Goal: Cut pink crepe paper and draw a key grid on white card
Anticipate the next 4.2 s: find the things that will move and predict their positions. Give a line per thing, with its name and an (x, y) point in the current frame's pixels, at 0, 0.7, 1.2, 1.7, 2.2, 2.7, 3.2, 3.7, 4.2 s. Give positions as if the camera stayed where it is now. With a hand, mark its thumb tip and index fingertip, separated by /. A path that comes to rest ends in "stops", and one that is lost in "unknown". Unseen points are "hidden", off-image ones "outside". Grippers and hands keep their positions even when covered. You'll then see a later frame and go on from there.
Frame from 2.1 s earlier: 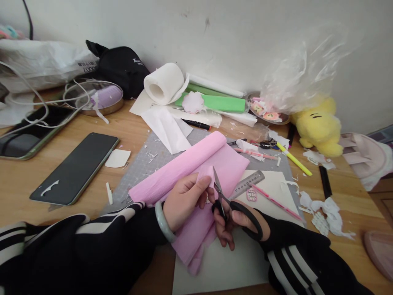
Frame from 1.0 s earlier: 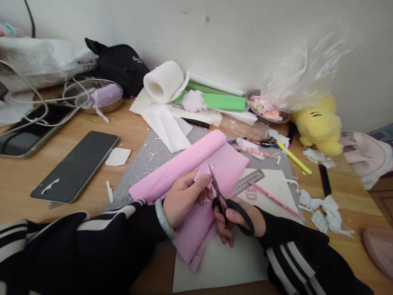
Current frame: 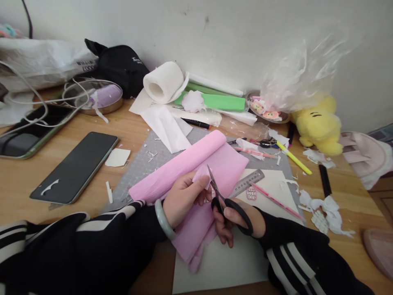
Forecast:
left hand: (212, 176)/(210, 192) (212, 175)/(213, 193) (210, 174)/(213, 193) (208, 173)/(207, 193) (205, 171)/(206, 195) (212, 175)/(209, 199) (208, 174)/(211, 195) (212, 176)/(213, 197) (209, 174)/(211, 200)
right hand: (224, 210)/(222, 223) (233, 207)/(221, 223) (224, 208)/(221, 221) (235, 206)/(222, 223) (232, 206)/(221, 222) (230, 206)/(221, 222) (226, 206)/(222, 221) (233, 206)/(222, 222) (224, 207)/(222, 220)

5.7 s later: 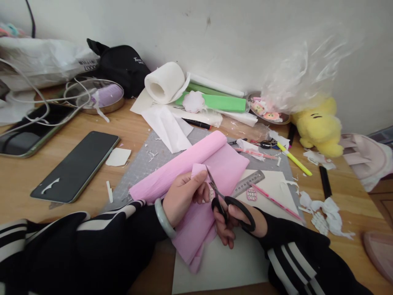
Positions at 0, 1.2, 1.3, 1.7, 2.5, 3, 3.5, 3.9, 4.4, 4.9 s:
left hand: (207, 170)/(200, 195) (209, 173)/(210, 194) (210, 174)/(210, 195) (210, 173)/(210, 194) (213, 177)/(211, 197) (209, 174)/(212, 196) (211, 175)/(212, 195) (209, 175)/(214, 195) (210, 176)/(212, 196) (210, 175)/(210, 197)
right hand: (230, 206)/(223, 223) (233, 202)/(223, 222) (233, 202)/(223, 222) (227, 204)/(223, 221) (229, 206)/(223, 222) (236, 202)/(225, 222) (231, 206)/(223, 222) (236, 202)/(224, 222) (229, 205)/(223, 221) (237, 201)/(224, 222)

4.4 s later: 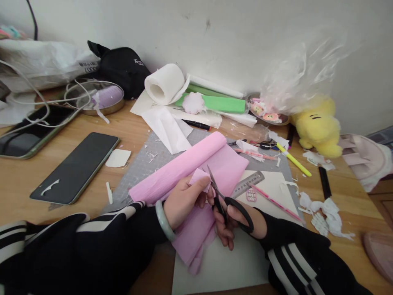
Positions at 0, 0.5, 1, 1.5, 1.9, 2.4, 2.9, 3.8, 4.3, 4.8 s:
right hand: (228, 205)/(222, 221) (236, 201)/(223, 222) (233, 204)/(224, 222) (226, 206)/(222, 221) (236, 200)/(224, 223) (233, 204)/(223, 222) (228, 205)/(222, 221) (232, 205)/(223, 221) stops

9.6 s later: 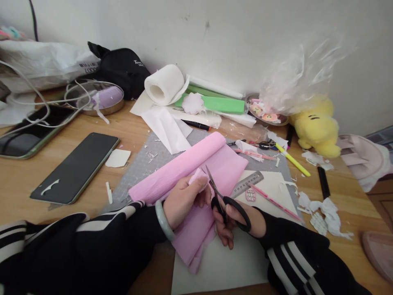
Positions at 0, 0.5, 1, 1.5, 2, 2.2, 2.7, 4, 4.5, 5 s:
black-handled scissors: (220, 197) (219, 198) (222, 198) (222, 200) (220, 199) (222, 199) (222, 199) (221, 200) (225, 191) (230, 167)
left hand: (209, 176)/(209, 201) (212, 175)/(211, 197) (210, 179)/(205, 197) (213, 181)/(205, 201) (207, 176)/(205, 197) (208, 177)/(206, 199) (210, 180)/(207, 200) (211, 181)/(209, 202) (207, 177)/(208, 194) (205, 171)/(203, 191)
right hand: (226, 205)/(221, 221) (226, 204)/(220, 220) (234, 203)/(222, 224) (234, 206)/(222, 225) (228, 207)/(222, 222) (232, 203)/(222, 224) (233, 207)/(222, 224) (231, 208)/(223, 224) (232, 198)/(221, 213) (230, 177)/(236, 161)

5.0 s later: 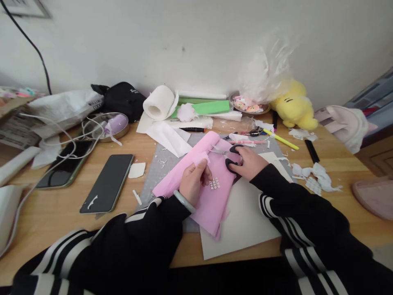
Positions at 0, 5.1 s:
left hand: (208, 160)/(209, 175) (211, 162)/(216, 166)

